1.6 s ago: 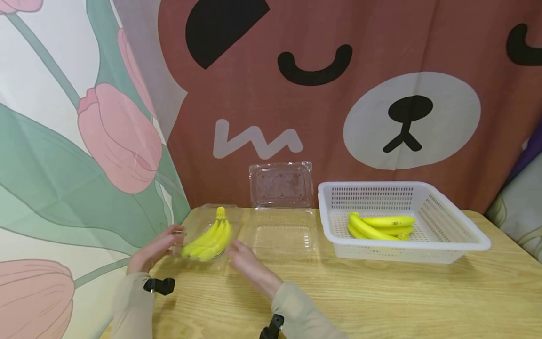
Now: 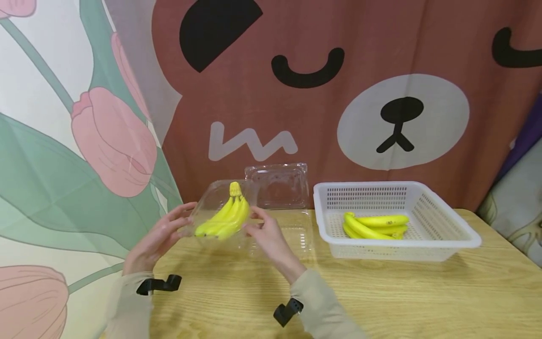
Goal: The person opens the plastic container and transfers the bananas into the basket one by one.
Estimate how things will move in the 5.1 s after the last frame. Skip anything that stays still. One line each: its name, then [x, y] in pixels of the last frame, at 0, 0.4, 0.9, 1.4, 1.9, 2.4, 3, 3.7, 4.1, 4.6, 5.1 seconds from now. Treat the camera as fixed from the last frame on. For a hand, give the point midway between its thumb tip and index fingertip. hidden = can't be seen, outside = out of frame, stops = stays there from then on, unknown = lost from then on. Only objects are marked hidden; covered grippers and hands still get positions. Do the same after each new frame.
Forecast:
clear plastic clamshell container: [223, 214] [235, 212] [250, 208] [265, 208] [278, 207] [284, 206] [299, 206] [322, 205] [337, 206] [348, 207] [348, 207]
bunch of three yellow bananas: [227, 216] [238, 213] [252, 210] [266, 209] [279, 209] [284, 208] [298, 207] [320, 207] [334, 207] [344, 206] [343, 206]
left hand: [196, 212] [207, 210] [223, 209] [238, 209] [253, 209] [259, 207] [275, 207] [299, 208] [313, 209] [323, 209] [323, 208]
right hand: [249, 216] [264, 211] [279, 208] [295, 207] [308, 206] [315, 205] [332, 207] [359, 206] [375, 208] [385, 207] [385, 207]

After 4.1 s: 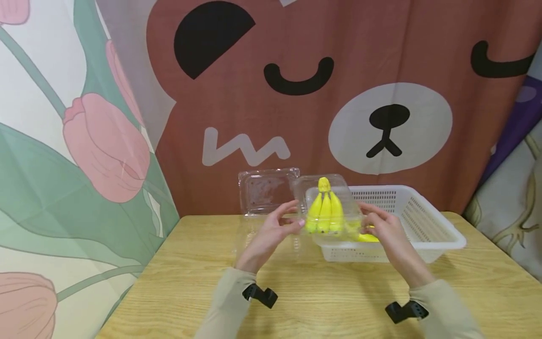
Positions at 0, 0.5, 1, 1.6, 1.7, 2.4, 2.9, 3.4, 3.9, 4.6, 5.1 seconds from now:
clear plastic clamshell container: [328, 209] [339, 210] [339, 210] [342, 212] [343, 214] [346, 230] [359, 251] [375, 288] [376, 302] [373, 309] [373, 309]
bunch of three yellow bananas: [325, 210] [334, 209] [334, 209] [336, 213] [338, 215] [341, 231] [351, 250] [366, 288] [370, 305] [366, 311] [367, 310]
left hand: [305, 213] [314, 212] [314, 211] [316, 215] [318, 216] [315, 231] [321, 249] [333, 282] [342, 306] [341, 313] [340, 315]
right hand: [365, 210] [375, 209] [375, 210] [379, 212] [382, 214] [386, 228] [405, 246] [422, 279] [427, 309] [423, 324] [422, 321]

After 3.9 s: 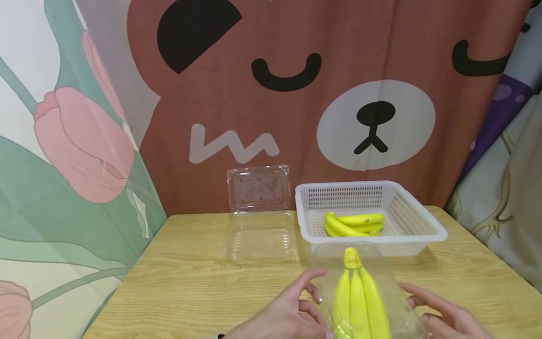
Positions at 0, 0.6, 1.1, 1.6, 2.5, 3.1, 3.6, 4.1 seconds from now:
clear plastic clamshell container: [364, 297] [361, 303] [361, 303] [358, 302] [352, 297] stops
left hand: [331, 302] [330, 309] [330, 310] [318, 299] [317, 298] [319, 301] stops
right hand: [412, 301] [408, 315] [407, 312] [392, 305] [352, 321] [346, 319] [355, 318] [362, 302]

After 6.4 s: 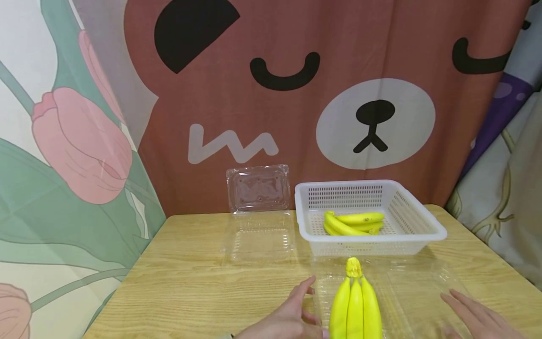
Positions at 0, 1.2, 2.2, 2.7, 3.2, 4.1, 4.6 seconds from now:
bunch of three yellow bananas: [355, 305] [355, 305] [355, 305] [355, 305] [346, 295] [339, 291] [345, 286]
left hand: [323, 305] [323, 302] [321, 293] stops
right hand: [442, 311] [400, 315] [394, 296] [365, 294] [348, 292] [342, 277] [351, 269]

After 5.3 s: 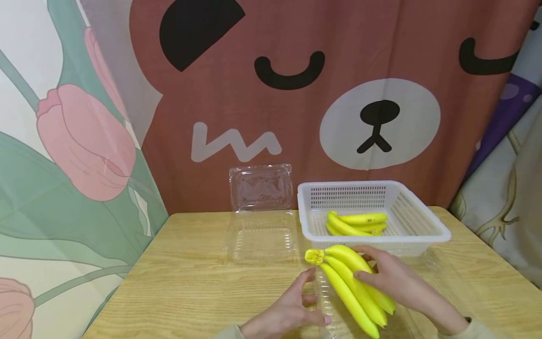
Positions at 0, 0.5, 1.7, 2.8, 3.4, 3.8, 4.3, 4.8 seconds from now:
bunch of three yellow bananas: [354, 283] [350, 272] [343, 222] [337, 198] [330, 209] [328, 212] stops
right hand: [353, 263] [351, 252] [346, 207] [343, 184] [336, 199] [335, 205] stops

